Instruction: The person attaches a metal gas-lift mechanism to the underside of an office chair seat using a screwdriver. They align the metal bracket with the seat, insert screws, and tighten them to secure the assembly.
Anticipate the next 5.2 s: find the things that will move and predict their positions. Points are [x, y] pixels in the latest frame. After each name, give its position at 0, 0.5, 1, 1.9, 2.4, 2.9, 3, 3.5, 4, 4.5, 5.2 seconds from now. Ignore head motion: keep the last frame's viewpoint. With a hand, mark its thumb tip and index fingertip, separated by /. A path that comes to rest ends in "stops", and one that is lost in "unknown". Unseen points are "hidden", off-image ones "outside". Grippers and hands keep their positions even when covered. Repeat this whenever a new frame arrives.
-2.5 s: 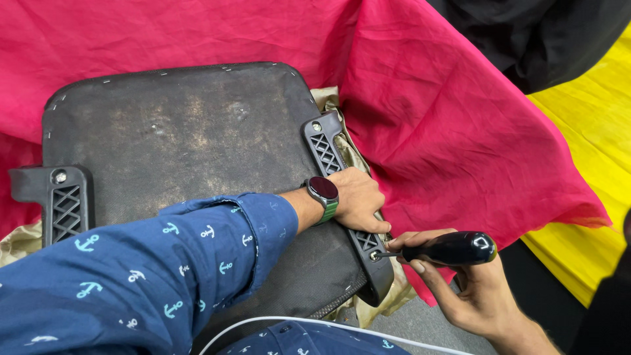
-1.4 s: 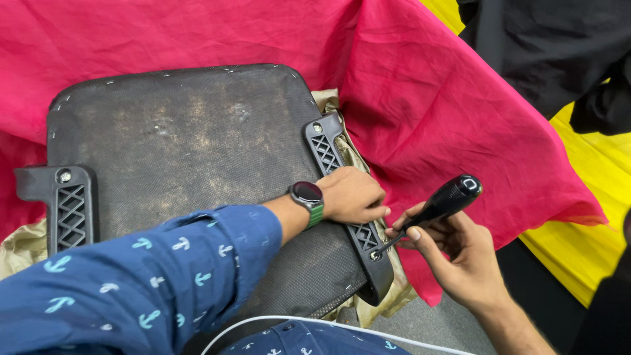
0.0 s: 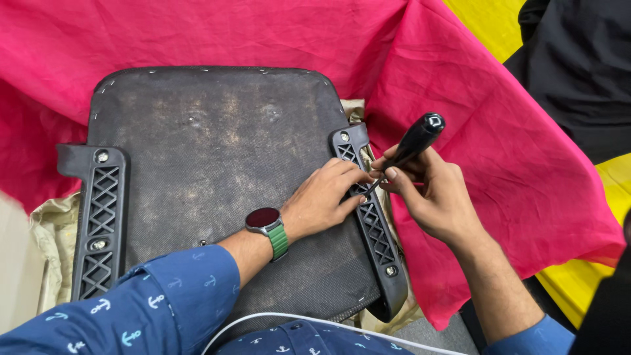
black-handled screwdriver: [406, 152] [402, 153] [396, 145] [316, 159] [195, 174] [108, 167] [95, 168] [70, 164] [37, 183] [151, 145] [376, 169]
left hand: [363, 201]/[368, 182] [366, 201]/[366, 186] [370, 202]/[367, 192] [100, 235]/[92, 231] [105, 251]/[127, 267] [111, 246]/[127, 261] [110, 247]/[127, 255] [112, 245]/[122, 240] [125, 244]/[131, 250] [117, 238]/[130, 244] [100, 231]/[134, 246]
right hand: [392, 170]/[390, 152] [384, 173]/[388, 156] [378, 166]/[385, 153] [298, 179]/[305, 146] [177, 203]/[179, 166] [90, 198]/[93, 160] [76, 200]/[80, 161] [65, 205]/[53, 167] [37, 225]/[25, 169] [130, 165]/[139, 143] [362, 177]/[363, 175]

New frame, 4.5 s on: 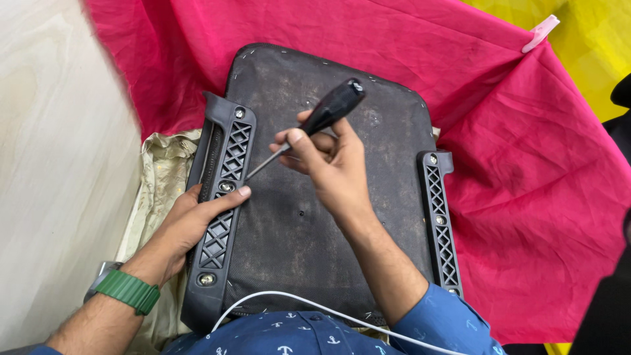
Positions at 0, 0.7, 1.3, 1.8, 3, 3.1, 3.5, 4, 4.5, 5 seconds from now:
black-handled screwdriver: [314, 122] [462, 197] [472, 212] [454, 216] stops
black chair seat with armrests: [325, 187] [323, 191] [317, 193] [312, 194] [311, 189] [310, 188] [307, 194] [309, 193] stops
left hand: [242, 191]/[233, 199] [227, 181]/[238, 202] [222, 181]/[230, 203] [219, 181]/[229, 203] [178, 167]/[211, 194] [185, 178]/[196, 188] [179, 195]/[178, 175] [177, 204]/[155, 171] [178, 194]/[170, 171] [187, 171]/[172, 159]
right hand: [296, 134]/[300, 117] [448, 200]/[446, 199] [443, 201]/[458, 227] [433, 212]/[424, 226] [432, 209]/[424, 223] [433, 209]/[423, 223] [436, 212]/[426, 226] stops

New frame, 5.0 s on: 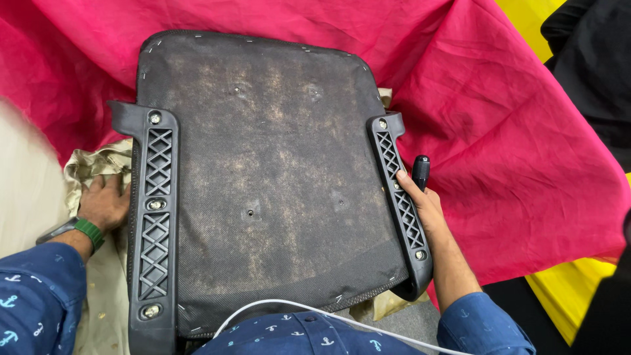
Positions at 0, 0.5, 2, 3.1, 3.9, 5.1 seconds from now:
black-handled screwdriver: [420, 176] [421, 176] [423, 186] [416, 189] [414, 182] [423, 181]
left hand: [136, 183]/[117, 172] [131, 157]/[107, 167] [149, 150]/[143, 165] [145, 159]/[153, 177] [143, 182]/[152, 176] [147, 188]/[129, 180]
right hand: [401, 174]/[395, 190] [402, 174]/[396, 192] [402, 187]/[400, 195] [399, 196]/[392, 202] [396, 184]/[393, 199] [406, 180]/[395, 192]

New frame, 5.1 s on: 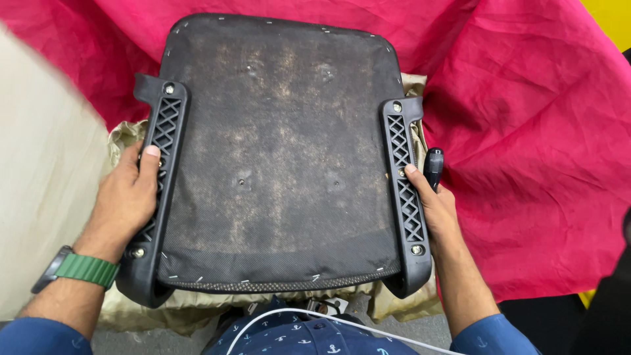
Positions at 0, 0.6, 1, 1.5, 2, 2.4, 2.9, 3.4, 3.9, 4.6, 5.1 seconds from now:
black-handled screwdriver: [433, 173] [448, 226] [435, 282] outside outside outside outside outside outside outside outside
black chair seat with armrests: [282, 156] [268, 151] [258, 152] stops
gas-lift mechanism with metal bracket and star base: hidden [305, 305] [305, 305] [305, 305] [305, 305] [343, 317] [340, 287] [366, 291] outside outside outside
left hand: [153, 148]/[146, 142] [146, 155]/[129, 141] [200, 161]/[199, 139] [242, 247]/[259, 229] outside [326, 329]/[328, 306] [318, 306]/[340, 256] [354, 311]/[366, 269] outside/[416, 348] outside outside
right hand: [412, 169]/[403, 184] [434, 213]/[420, 229] [428, 265]/[411, 276] [401, 343]/outside outside outside outside outside outside outside outside

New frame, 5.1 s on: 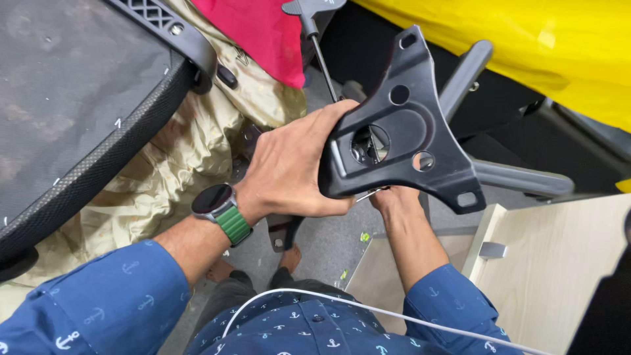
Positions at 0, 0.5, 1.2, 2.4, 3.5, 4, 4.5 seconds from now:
black-handled screwdriver: [369, 194] [349, 25] outside hidden hidden hidden hidden
gas-lift mechanism with metal bracket and star base: [380, 148] [223, 25] outside outside outside outside outside
left hand: [352, 196]/[357, 103] [142, 121]/outside outside outside unknown
right hand: [404, 129]/[379, 115] outside/[299, 3] unknown

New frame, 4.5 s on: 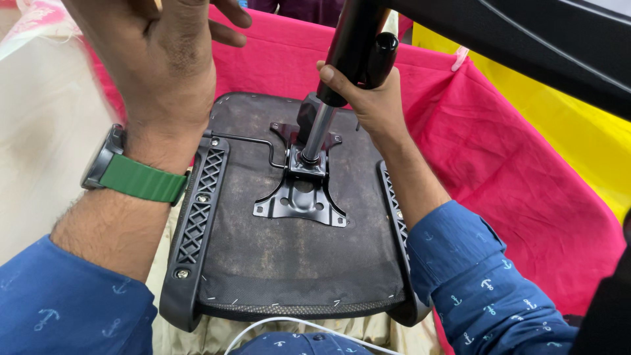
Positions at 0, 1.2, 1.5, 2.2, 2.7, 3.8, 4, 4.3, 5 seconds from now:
black-handled screwdriver: [379, 64] [338, 196] [334, 200] [336, 202] [344, 200] [348, 218] stops
gas-lift mechanism with metal bracket and star base: [317, 138] [314, 150] [315, 154] stops
left hand: [194, 7]/outside [279, 204]/[272, 194] [279, 208]/[273, 202] [281, 209]/[276, 202] stops
right hand: [322, 71]/[328, 65] [327, 213]/[337, 207] [330, 216]/[336, 209] [331, 215]/[340, 213] [332, 217]/[340, 213] [342, 226]/[349, 221] stops

